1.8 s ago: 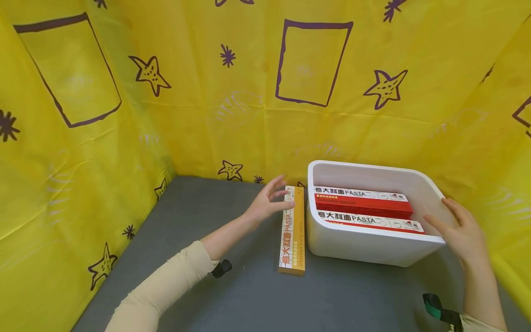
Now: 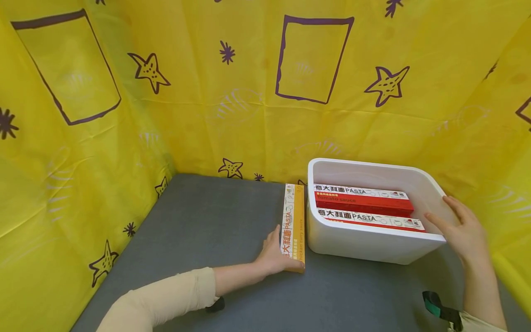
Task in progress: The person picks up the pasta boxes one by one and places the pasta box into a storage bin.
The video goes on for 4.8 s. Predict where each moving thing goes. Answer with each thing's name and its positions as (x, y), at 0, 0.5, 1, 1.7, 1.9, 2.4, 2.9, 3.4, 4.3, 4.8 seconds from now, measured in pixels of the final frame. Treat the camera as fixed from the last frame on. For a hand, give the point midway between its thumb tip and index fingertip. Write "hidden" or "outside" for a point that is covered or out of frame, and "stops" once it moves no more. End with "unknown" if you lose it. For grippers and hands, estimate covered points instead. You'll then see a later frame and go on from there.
yellow and white pasta box: (293, 227) (294, 225) (294, 225) (289, 220) (287, 219) (281, 219) (268, 208) (257, 192) (296, 184) (332, 192)
left hand: (288, 245) (291, 251) (290, 250) (285, 244) (277, 242) (267, 241) (252, 230) (236, 214) (253, 198) (284, 192)

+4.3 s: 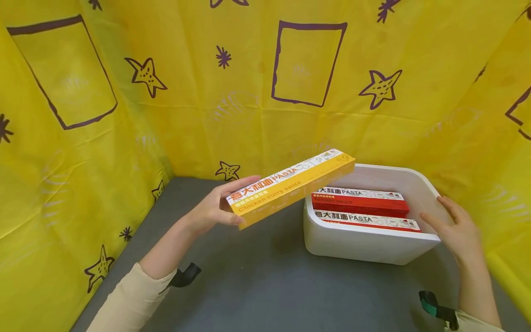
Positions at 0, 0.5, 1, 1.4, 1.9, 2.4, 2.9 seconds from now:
yellow and white pasta box: (292, 185) (328, 193) (344, 205) (354, 208) (370, 211) (372, 219) (372, 219)
left hand: (250, 200) (281, 194) (303, 194) (322, 195) (341, 200) (345, 188) (311, 182)

